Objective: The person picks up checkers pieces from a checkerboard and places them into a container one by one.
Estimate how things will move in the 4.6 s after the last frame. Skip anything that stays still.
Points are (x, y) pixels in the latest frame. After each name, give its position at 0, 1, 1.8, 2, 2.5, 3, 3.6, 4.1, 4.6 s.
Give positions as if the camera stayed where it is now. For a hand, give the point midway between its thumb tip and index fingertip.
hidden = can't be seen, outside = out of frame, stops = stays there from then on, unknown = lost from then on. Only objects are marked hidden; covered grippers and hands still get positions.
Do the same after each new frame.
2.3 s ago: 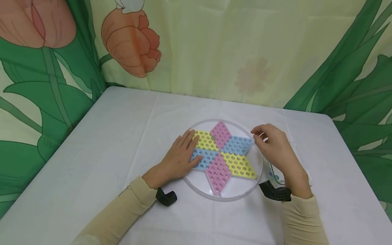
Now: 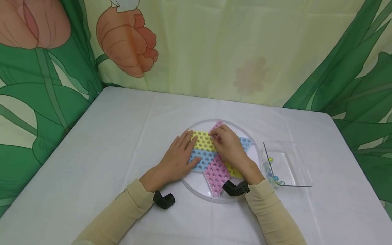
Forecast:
clear glass marble: (211, 136) (223, 134) (246, 134) (252, 134) (265, 137) (266, 141) (267, 143) (266, 146) hidden
right hand: (213, 138) (224, 136) (248, 135) (254, 135) (267, 137) (270, 141) (271, 143) (268, 148) (269, 152)

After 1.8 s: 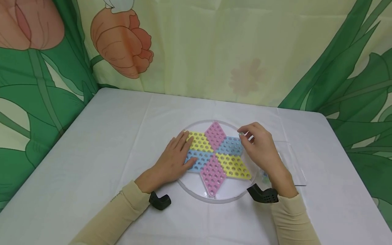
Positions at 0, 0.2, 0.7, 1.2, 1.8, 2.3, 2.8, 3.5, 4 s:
clear glass marble: (241, 134) (247, 134) (260, 137) (261, 141) (262, 143) (262, 146) hidden hidden hidden
right hand: (243, 135) (249, 135) (262, 137) (265, 140) (266, 142) (263, 148) (264, 152) (264, 155) unknown

